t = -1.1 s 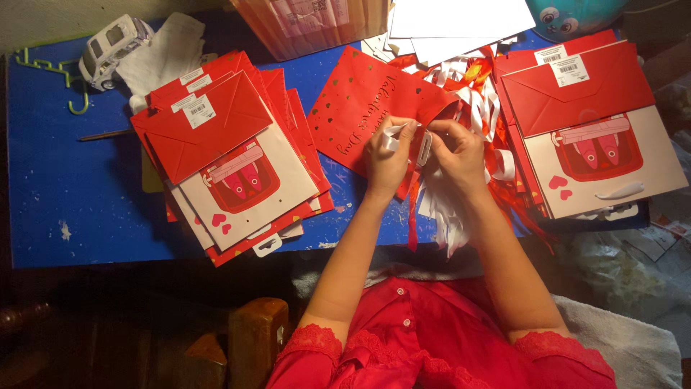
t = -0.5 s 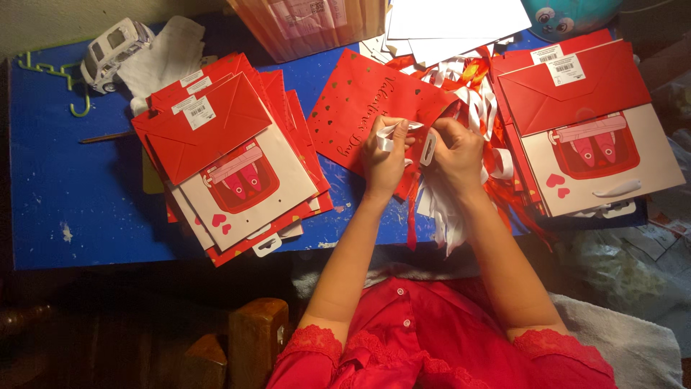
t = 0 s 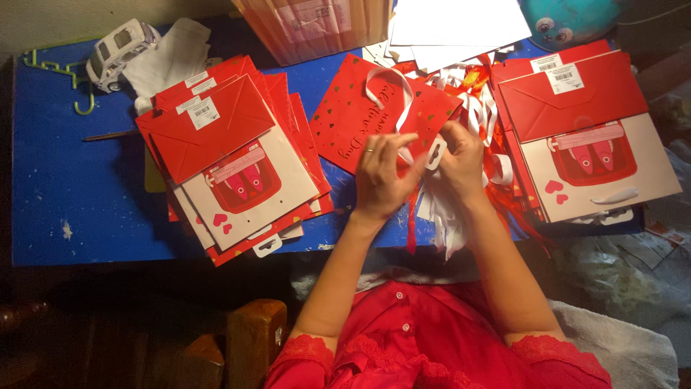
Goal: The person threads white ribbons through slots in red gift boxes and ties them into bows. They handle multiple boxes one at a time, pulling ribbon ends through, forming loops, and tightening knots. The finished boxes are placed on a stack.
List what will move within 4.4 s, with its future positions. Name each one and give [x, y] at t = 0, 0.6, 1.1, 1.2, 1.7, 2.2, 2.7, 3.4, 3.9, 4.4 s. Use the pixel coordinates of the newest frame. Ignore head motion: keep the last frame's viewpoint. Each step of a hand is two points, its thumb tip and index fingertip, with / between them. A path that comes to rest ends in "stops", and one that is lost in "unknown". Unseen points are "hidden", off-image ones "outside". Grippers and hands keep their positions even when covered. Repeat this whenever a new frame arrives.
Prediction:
white satin ribbon: [402, 86] [392, 94] [392, 94] [391, 94] [389, 108] [390, 115] [392, 122] [395, 142] [420, 142] [423, 158]
left hand: [426, 160]/[410, 135] [399, 150]/[395, 147] [401, 152]/[400, 148] [400, 152]/[398, 147] [398, 151]/[395, 148] stops
right hand: [430, 137]/[429, 128] [407, 162]/[408, 146] [408, 154]/[412, 148] [409, 154]/[412, 148] [422, 152]/[422, 140] [419, 146]/[425, 143] [409, 155]/[414, 146] [407, 158]/[414, 145] [421, 145]/[428, 136] [407, 155]/[416, 149]

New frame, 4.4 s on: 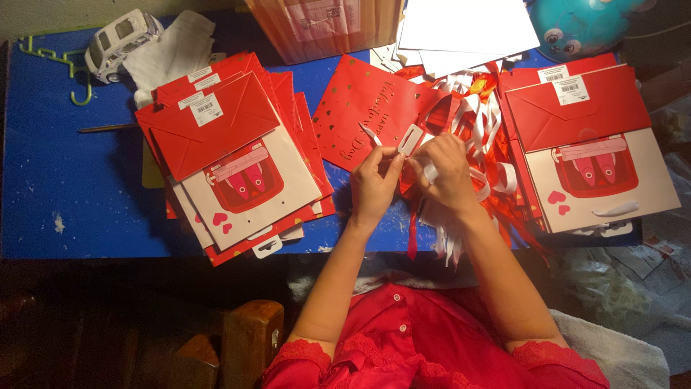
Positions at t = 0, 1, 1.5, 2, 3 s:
white satin ribbon: [428, 164] [434, 176] [436, 182] [446, 181] [443, 196]

